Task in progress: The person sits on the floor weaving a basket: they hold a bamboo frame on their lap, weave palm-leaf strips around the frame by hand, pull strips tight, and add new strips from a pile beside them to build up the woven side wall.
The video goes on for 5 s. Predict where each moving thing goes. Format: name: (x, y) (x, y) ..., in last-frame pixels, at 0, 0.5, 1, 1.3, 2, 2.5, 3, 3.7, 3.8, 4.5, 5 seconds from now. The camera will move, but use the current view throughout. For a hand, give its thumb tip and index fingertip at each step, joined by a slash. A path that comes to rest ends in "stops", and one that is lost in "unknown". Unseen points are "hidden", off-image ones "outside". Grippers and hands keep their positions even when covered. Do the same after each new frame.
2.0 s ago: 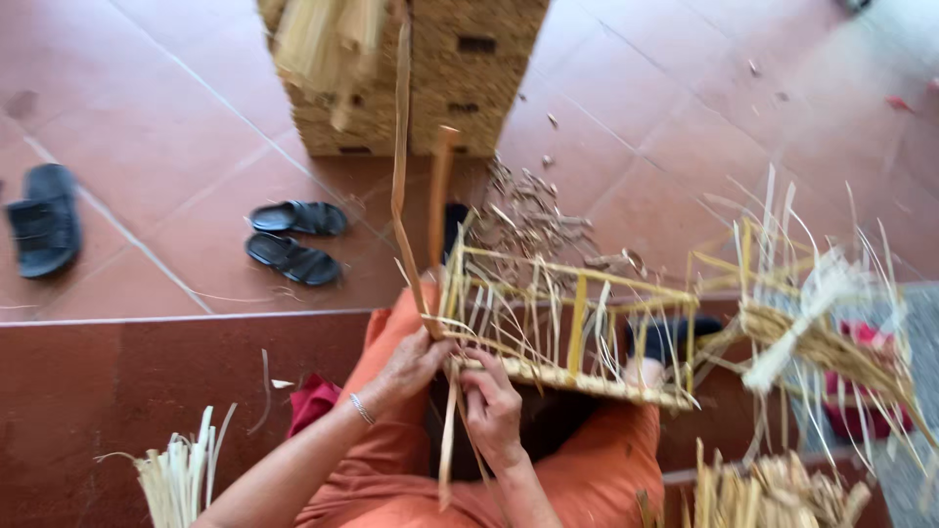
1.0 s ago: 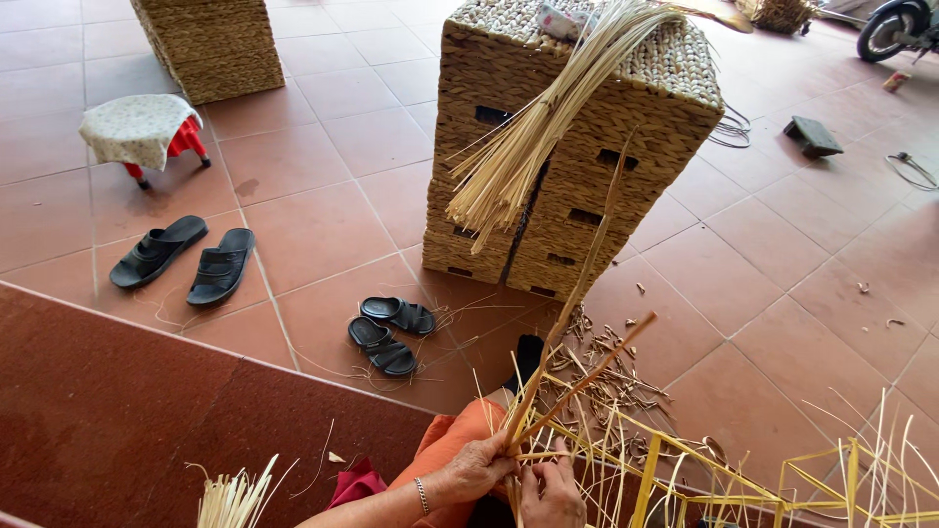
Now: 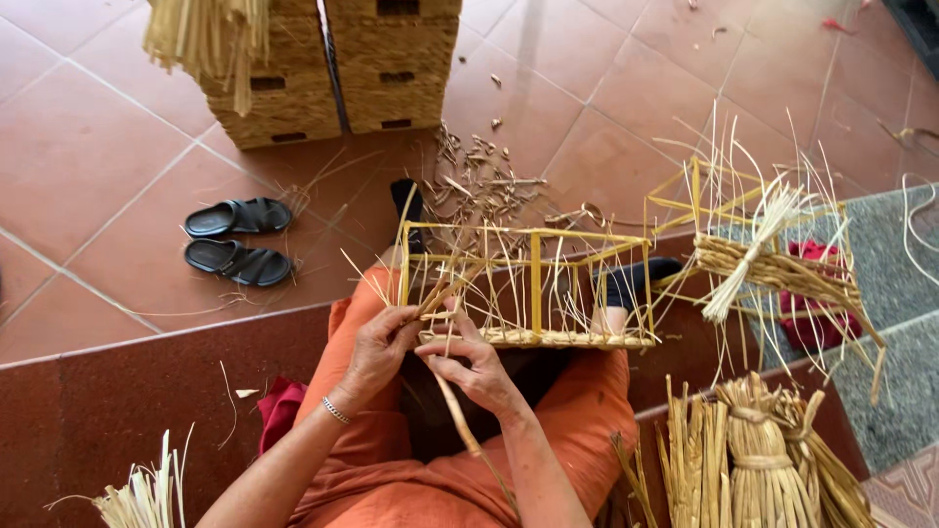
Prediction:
long tan palm-leaf weaving strips: (440, 352) (450, 319) (450, 334) (455, 334) (440, 320) (457, 305) (470, 348) (488, 371) (490, 376) (529, 364) (526, 364)
left hand: (417, 322)/(417, 309) (437, 359)/(432, 336) (426, 327)/(433, 330) (439, 345)/(437, 334) (438, 341)/(428, 338) (434, 343)/(434, 340) (434, 340)/(433, 332) (442, 322)/(435, 283) (440, 324)/(434, 290) (437, 324)/(451, 311) (456, 347)/(452, 328)
right hand: (434, 362)/(420, 351) (415, 349)/(420, 307) (649, 342)/(742, 345) (693, 410)/(760, 394) (453, 355)/(456, 334) (432, 340)/(437, 322) (449, 335)/(456, 331) (481, 357)/(460, 351) (471, 372)/(443, 379) (494, 337)/(502, 330) (487, 321)/(491, 307)

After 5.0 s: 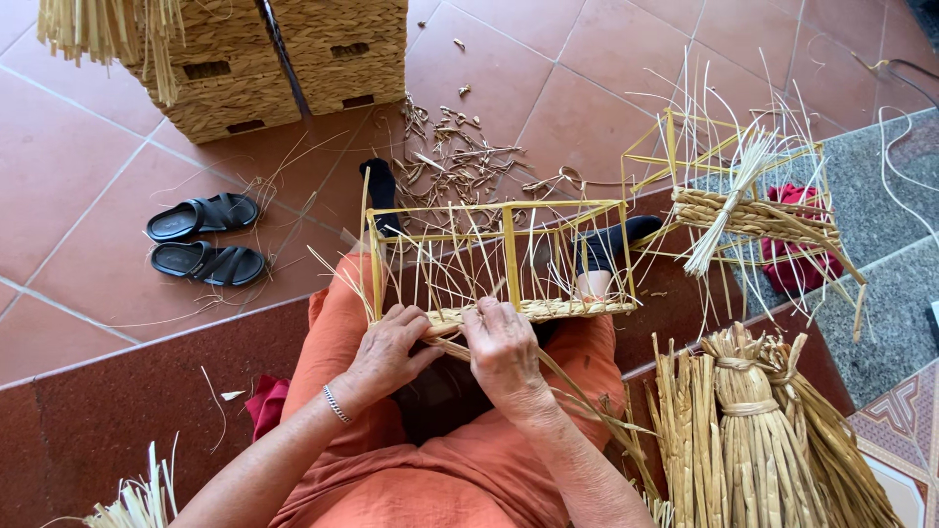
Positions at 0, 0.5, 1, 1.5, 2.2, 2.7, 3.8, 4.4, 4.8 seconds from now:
yellow basket frame with woven edge: (503, 264) (499, 259) (496, 257) (490, 258) (484, 254) (486, 250) (486, 246) (482, 244) (480, 250)
long tan palm-leaf weaving strips: (514, 367) (514, 341) (502, 344) (495, 355) (485, 348) (496, 327) (512, 304) (511, 319) (490, 345)
left hand: (436, 353)/(429, 333) (418, 334)/(416, 327) (417, 311)/(410, 307) (416, 305)/(407, 266) (419, 302)/(419, 298) (415, 294)/(417, 296) (428, 311)/(431, 297) (420, 316)/(419, 308) (426, 292)/(421, 276)
right hand: (466, 325)/(469, 308) (443, 332)/(452, 315) (436, 322)/(452, 322) (519, 359)/(526, 366) (463, 345)/(449, 345) (447, 309)/(441, 302) (439, 316)/(436, 310) (447, 300)/(467, 298) (454, 328)/(466, 331)

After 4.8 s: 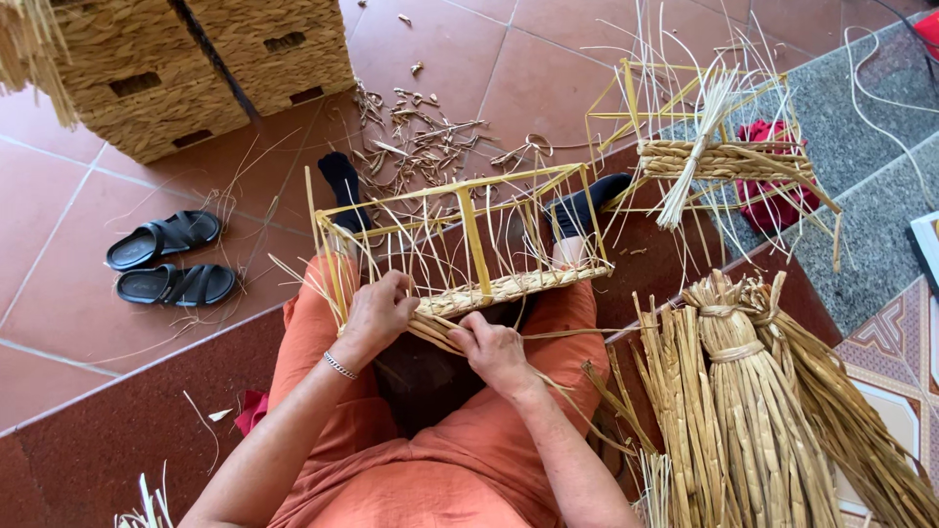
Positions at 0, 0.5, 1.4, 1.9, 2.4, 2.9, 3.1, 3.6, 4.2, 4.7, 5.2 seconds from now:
yellow basket frame with woven edge: (467, 245) (443, 244) (453, 228) (457, 237) stops
long tan palm-leaf weaving strips: (491, 345) (467, 352) (480, 329) (507, 329) (512, 328) (504, 317) (499, 310) (500, 308) (493, 298) (506, 308) (509, 321)
left hand: (415, 299)/(407, 282) (396, 303)/(383, 263) (396, 308)/(397, 299) (401, 326)/(405, 318) (410, 292)/(400, 260) (414, 287)/(412, 288) (411, 284)/(415, 282) (409, 312)/(427, 283) (436, 288)/(432, 280) (422, 310)/(424, 303) (424, 294)/(417, 289)
right hand: (451, 333)/(464, 333) (597, 397)/(599, 421) (487, 312)/(493, 309) (414, 304)/(431, 304) (448, 310)/(452, 300) (449, 327)/(453, 315) (444, 328)/(451, 323) (477, 302)/(473, 292) (479, 271)/(479, 268) (432, 299)/(436, 278) (437, 291)/(454, 290)

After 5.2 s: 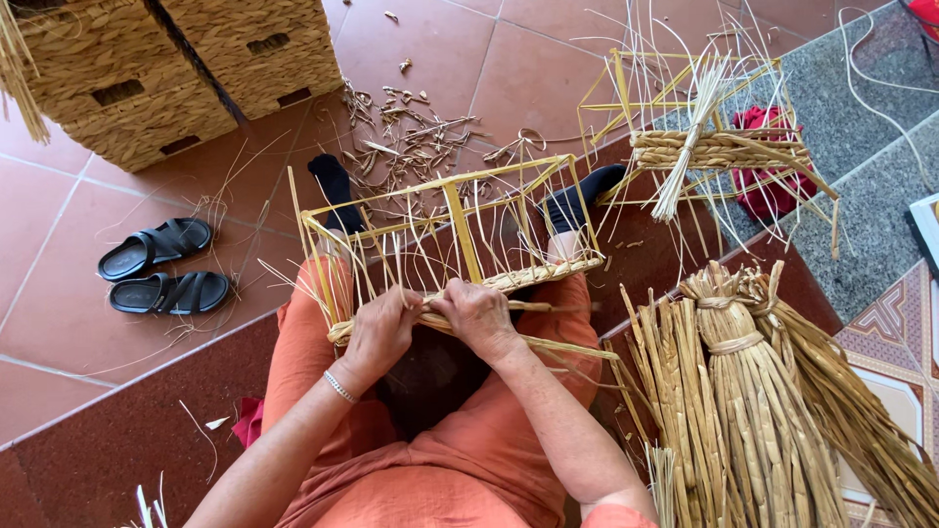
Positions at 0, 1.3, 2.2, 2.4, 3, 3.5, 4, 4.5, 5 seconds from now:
yellow basket frame with woven edge: (452, 242) (445, 239) (394, 265) (393, 259) (433, 255) (437, 250) (439, 247) stops
long tan palm-leaf weaving strips: (511, 329) (488, 329) (424, 369) (425, 376) (475, 365) (488, 349) (494, 351) stops
left hand: (420, 306)/(412, 301) (330, 328)/(307, 308) (252, 306)/(256, 298) (250, 301)/(253, 287) (290, 300)/(270, 283) (382, 301)/(380, 286) (370, 321)/(375, 311) (385, 282)/(384, 264) (392, 291)/(401, 284)
right hand: (434, 302)/(452, 300) (592, 300)/(608, 264) (547, 383)/(553, 370) (572, 426)/(566, 403) (634, 316)/(639, 314) (425, 295)/(429, 294) (393, 298)/(404, 297) (418, 311)/(422, 297) (442, 320)/(418, 325)

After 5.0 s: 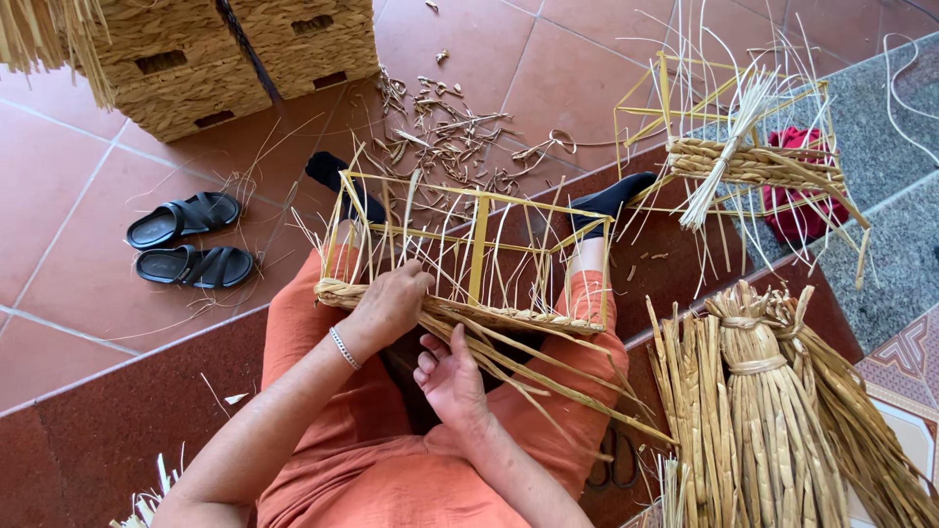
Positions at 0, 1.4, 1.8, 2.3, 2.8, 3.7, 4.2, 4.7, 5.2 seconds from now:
long tan palm-leaf weaving strips: (514, 359) (466, 265) (524, 308) (521, 322) (524, 361) (519, 360) (524, 307) (493, 286) (518, 303)
left hand: (415, 294)/(425, 289) (422, 285)/(409, 265) (441, 317)/(431, 303) (421, 310)/(421, 305) (437, 280)/(432, 278) (441, 291)/(449, 284) (444, 305)/(450, 292) (450, 291)/(441, 283) (454, 303)/(455, 285)
right hand: (463, 328)/(438, 330) (451, 295)/(442, 294) (487, 289)/(499, 249) (450, 298)/(460, 290) (448, 313)/(460, 312) (454, 343)/(451, 329) (455, 298)/(461, 290) (482, 303)/(468, 304) (493, 291)/(479, 249)

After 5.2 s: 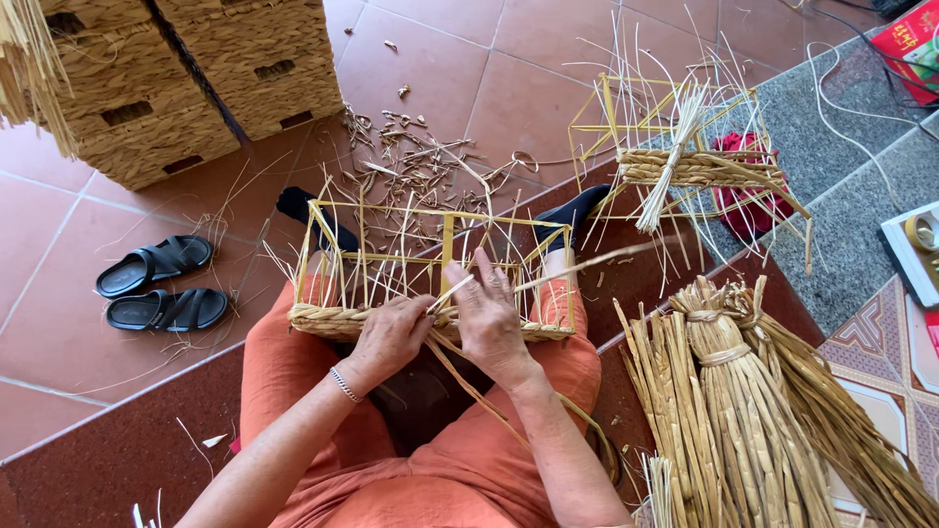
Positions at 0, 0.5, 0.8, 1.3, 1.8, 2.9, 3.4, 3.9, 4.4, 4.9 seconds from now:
long tan palm-leaf weaving strips: (491, 315) (488, 332) (503, 350) (514, 369) (506, 370) (512, 323) (427, 270) (410, 268) (423, 265) (424, 259)
left hand: (430, 319)/(430, 302) (418, 331)/(418, 320) (423, 309)/(417, 305) (429, 311)/(428, 288) (424, 311)/(420, 270) (439, 321)/(432, 319) (427, 305)/(412, 297) (421, 308)/(410, 292) (426, 310)/(413, 299) (429, 313)/(416, 300)
right hand: (464, 303)/(447, 265) (439, 321)/(455, 320) (442, 335)/(456, 340) (578, 384)/(593, 382) (452, 350)/(436, 342) (454, 335)/(460, 305) (456, 320)/(462, 318) (450, 311)/(453, 313) (447, 283)/(450, 296) (441, 220)/(445, 236)

